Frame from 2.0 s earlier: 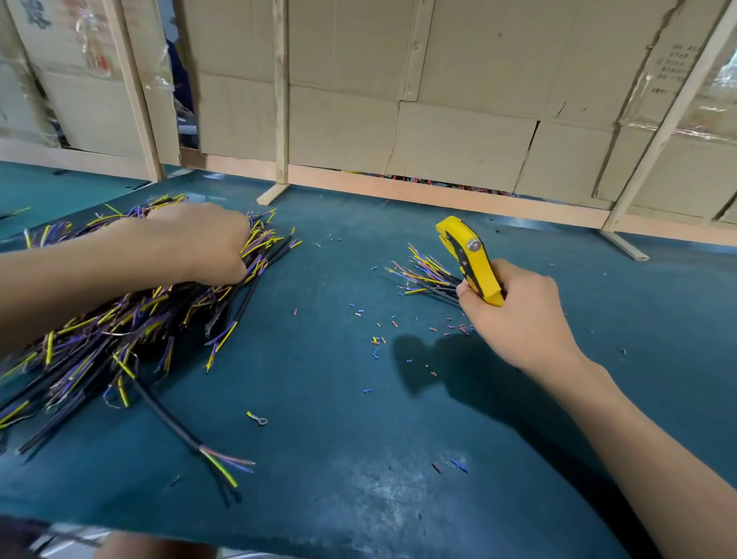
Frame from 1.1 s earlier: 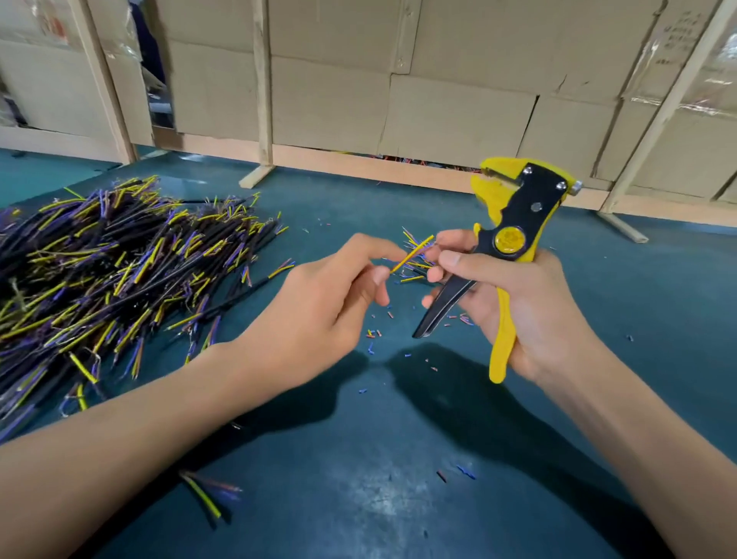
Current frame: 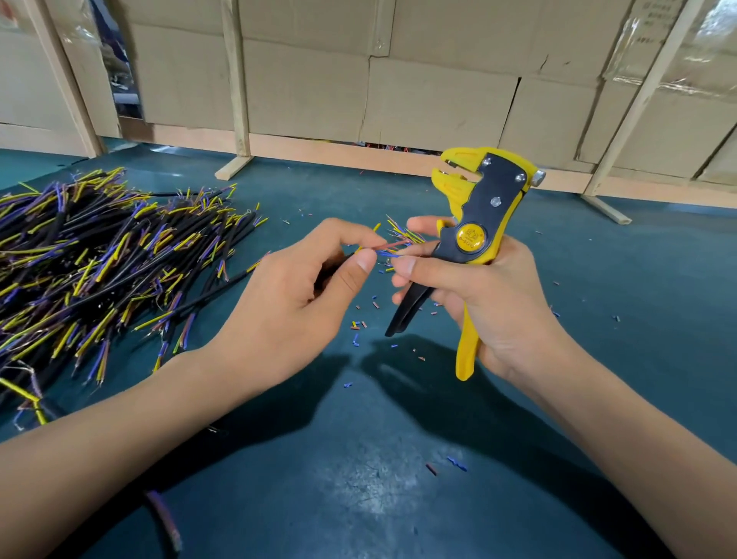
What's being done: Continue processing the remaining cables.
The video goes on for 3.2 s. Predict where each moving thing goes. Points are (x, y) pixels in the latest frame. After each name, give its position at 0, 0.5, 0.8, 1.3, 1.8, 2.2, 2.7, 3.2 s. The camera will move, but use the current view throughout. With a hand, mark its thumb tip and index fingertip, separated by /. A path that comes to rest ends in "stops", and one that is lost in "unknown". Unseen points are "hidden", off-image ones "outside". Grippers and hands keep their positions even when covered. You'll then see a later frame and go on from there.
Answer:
yellow and black wire stripper: (471, 237) (443, 256) (429, 268) (420, 279) (423, 280) (426, 281) (429, 281) (443, 273)
short black three-core cable: (334, 267) (319, 248) (280, 278) (290, 277) (290, 274) (286, 271) (314, 221) (315, 229)
left hand: (366, 253)/(381, 246) (355, 240)/(356, 246) (328, 216)/(323, 205) (326, 213)/(322, 182) (332, 213)/(326, 180) (330, 212)/(326, 177) (339, 212)/(326, 176) (328, 231)/(340, 182)
right hand: (398, 265)/(407, 240) (383, 273)/(379, 266) (374, 289)/(361, 300) (365, 303)/(344, 311) (355, 300)/(358, 315) (358, 302)/(367, 321) (359, 305)/(370, 330) (386, 311)/(424, 334)

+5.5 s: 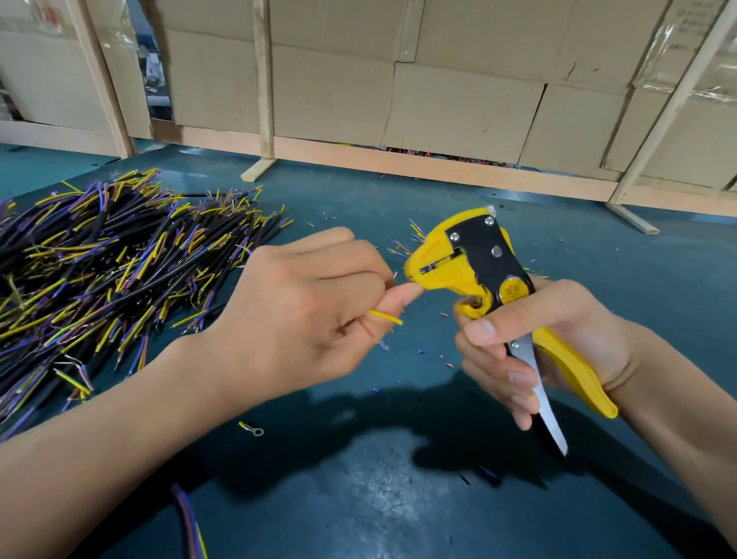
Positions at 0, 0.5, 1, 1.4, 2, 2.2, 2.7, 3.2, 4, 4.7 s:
yellow and black wire stripper: (512, 292) (501, 256) (482, 273) (473, 288) (469, 291) (467, 290) (468, 294) (466, 297) (476, 293) (522, 252)
short black three-core cable: (371, 311) (363, 279) (379, 228) (372, 221) (323, 245) (329, 250) (328, 256) (342, 229) (327, 254) (333, 236)
left hand: (402, 282)/(352, 314) (393, 275)/(387, 264) (354, 239)/(376, 226) (344, 224)/(371, 211) (361, 223)/(374, 211) (369, 230)/(374, 222) (373, 238)/(380, 228) (370, 228)/(373, 220) (370, 235)/(383, 228) (364, 241)/(403, 193)
right hand: (456, 341)/(492, 345) (442, 270)/(437, 283) (426, 291)/(422, 312) (422, 315)/(417, 336) (413, 316)/(405, 335) (406, 314)/(406, 332) (402, 323)/(408, 340) (404, 322)/(419, 347) (405, 323)/(423, 346) (460, 271)/(459, 295)

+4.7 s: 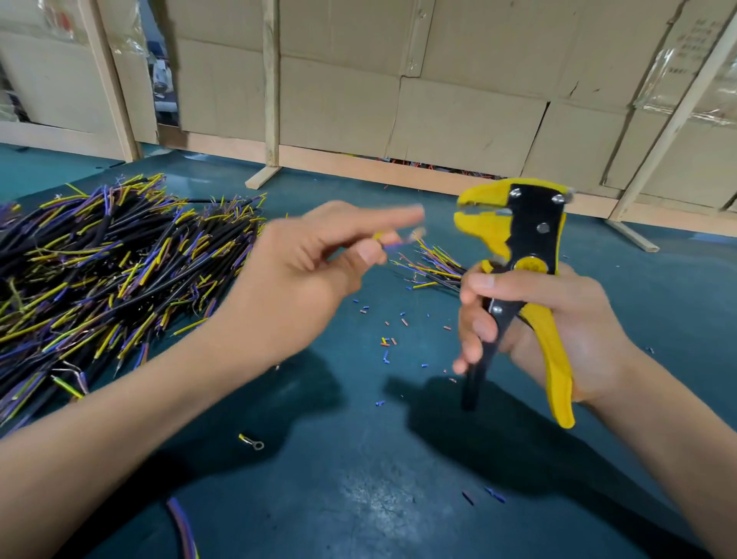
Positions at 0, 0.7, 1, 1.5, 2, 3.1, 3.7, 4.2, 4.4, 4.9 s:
yellow and black wire stripper: (530, 269) (456, 301) (459, 297) (551, 245) (472, 288) (438, 308) (430, 319) (502, 248) (439, 284) (422, 263)
short black three-core cable: (340, 248) (356, 292) (367, 286) (517, 245) hidden hidden hidden hidden hidden hidden
short black three-core cable: hidden hidden hidden hidden hidden (361, 262) (380, 254) (341, 227) (338, 225) (316, 216)
left hand: (371, 253)/(411, 206) (352, 221)/(345, 171) (355, 222)/(344, 186) (253, 281)/(238, 262) (267, 265)/(270, 241) (377, 256)/(388, 244) (372, 260)/(388, 243) (352, 222)/(352, 213) (349, 220)/(349, 214) (330, 208)/(331, 202)
right hand: (467, 286)/(466, 310) (381, 351)/(397, 332) (380, 354)/(398, 331) (559, 283)/(559, 273) (507, 314)/(503, 291) (419, 293)/(425, 255) (407, 303)/(415, 268) (437, 253)/(439, 281) (433, 313)/(401, 311) (400, 269)/(358, 279)

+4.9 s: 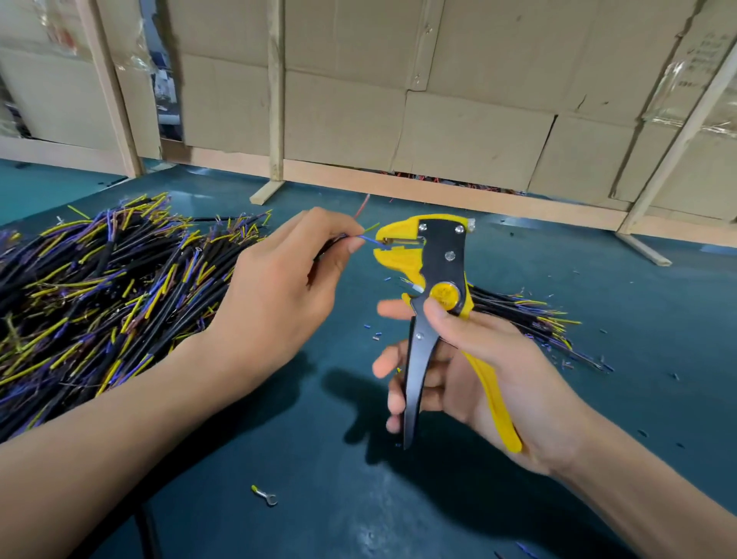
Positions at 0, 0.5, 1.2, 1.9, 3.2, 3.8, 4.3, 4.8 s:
yellow and black wire stripper: (444, 296) (454, 309) (456, 309) (460, 309) (473, 297) (511, 272) (478, 290) (472, 291)
short black three-core cable: (330, 244) (327, 251) (338, 264) (373, 230) (303, 297) (324, 263) (296, 248) (303, 249)
left hand: (344, 236)/(346, 229) (351, 235)/(351, 230) (367, 247)/(368, 245) (361, 249)/(375, 236) (353, 282)/(399, 249) (378, 253)/(365, 252) (361, 232)/(349, 251) (368, 235)/(370, 241)
right hand: (422, 304)/(375, 311) (421, 326)/(387, 346) (423, 332)/(400, 354) (434, 335)/(405, 361) (456, 328)/(467, 360) (478, 300)/(464, 334) (446, 323)/(439, 357) (437, 326)/(425, 356)

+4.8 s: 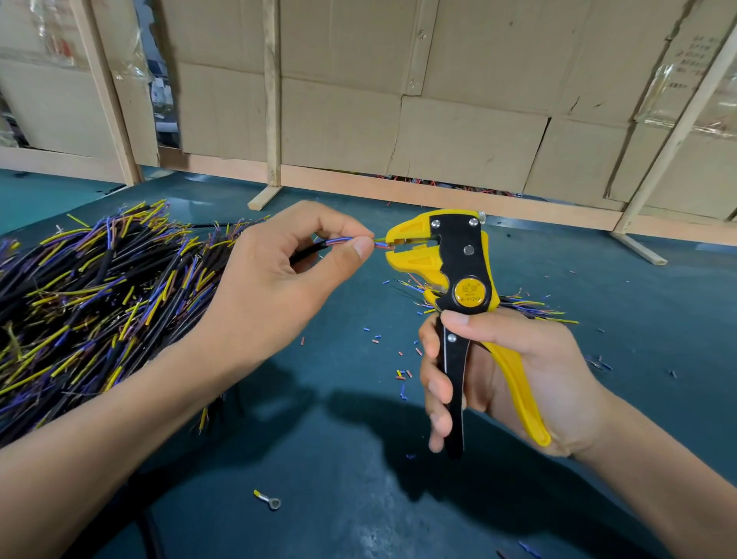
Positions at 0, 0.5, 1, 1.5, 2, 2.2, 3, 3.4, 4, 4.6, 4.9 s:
yellow and black wire stripper: (469, 293) (462, 298) (462, 300) (455, 305) (451, 317) (460, 312) (459, 317) (472, 305) (538, 258) (488, 267) (515, 285)
short black three-core cable: (302, 254) (354, 233) (312, 330) (315, 330) (314, 363) (327, 363) (333, 367) (335, 373) (310, 300) (405, 276) (474, 308)
left hand: (365, 239)/(368, 245) (360, 233)/(361, 248) (345, 220)/(347, 251) (337, 211)/(338, 259) (353, 213)/(357, 270) (350, 215)/(362, 261) (353, 216)/(362, 261) (354, 225)/(368, 269) (281, 207)/(306, 230) (348, 222)/(345, 236) (250, 303)/(230, 268)
right hand: (436, 328)/(424, 358) (426, 332)/(411, 359) (426, 328)/(407, 359) (419, 333)/(403, 363) (415, 350)/(397, 373) (422, 344)/(405, 364) (425, 350)/(411, 369) (429, 353)/(437, 380) (478, 280)/(473, 293) (418, 327)/(432, 314) (525, 321)/(532, 307)

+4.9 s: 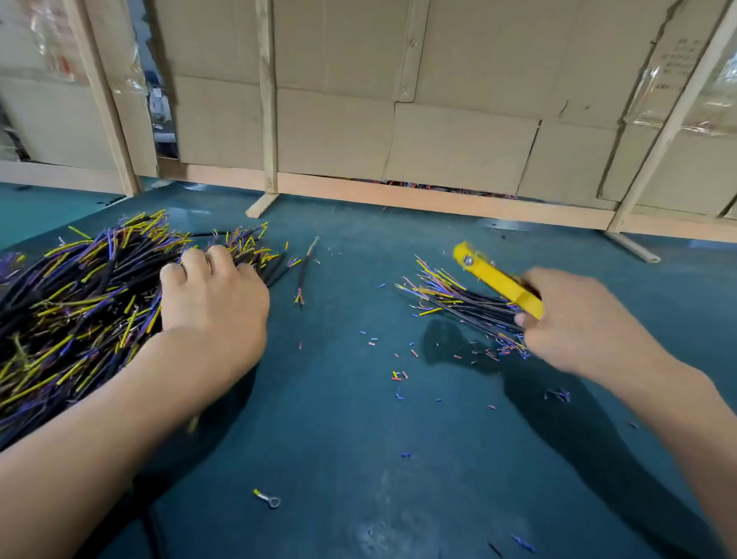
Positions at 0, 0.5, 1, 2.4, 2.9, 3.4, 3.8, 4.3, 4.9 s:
yellow and black wire stripper: (507, 286) (509, 255) (504, 260) (553, 241) (457, 287) (486, 266) (516, 253) (488, 272) (435, 314)
short black three-core cable: (466, 309) (410, 305) (410, 305) (410, 305) (410, 305) (410, 305) (410, 305) (410, 305) hidden
short black three-core cable: hidden (301, 320) (375, 315) (394, 266) (379, 248) (375, 259) (374, 273) (297, 238) (259, 220)
left hand: (249, 309)/(229, 275) (314, 261)/(315, 202) (426, 332)/(422, 264) (382, 305)/(376, 308) (402, 291)/(401, 293) (395, 313)/(411, 290) (407, 346)/(419, 326) (350, 242)/(366, 249) (335, 224)/(350, 235)
right hand: (517, 320)/(524, 306) (472, 280)/(506, 283) (439, 301)/(442, 300) (488, 261)/(495, 272) (406, 346)/(411, 328) (420, 320)/(433, 303) (443, 306)/(456, 282) (428, 316)/(428, 313) (387, 374)/(383, 364)

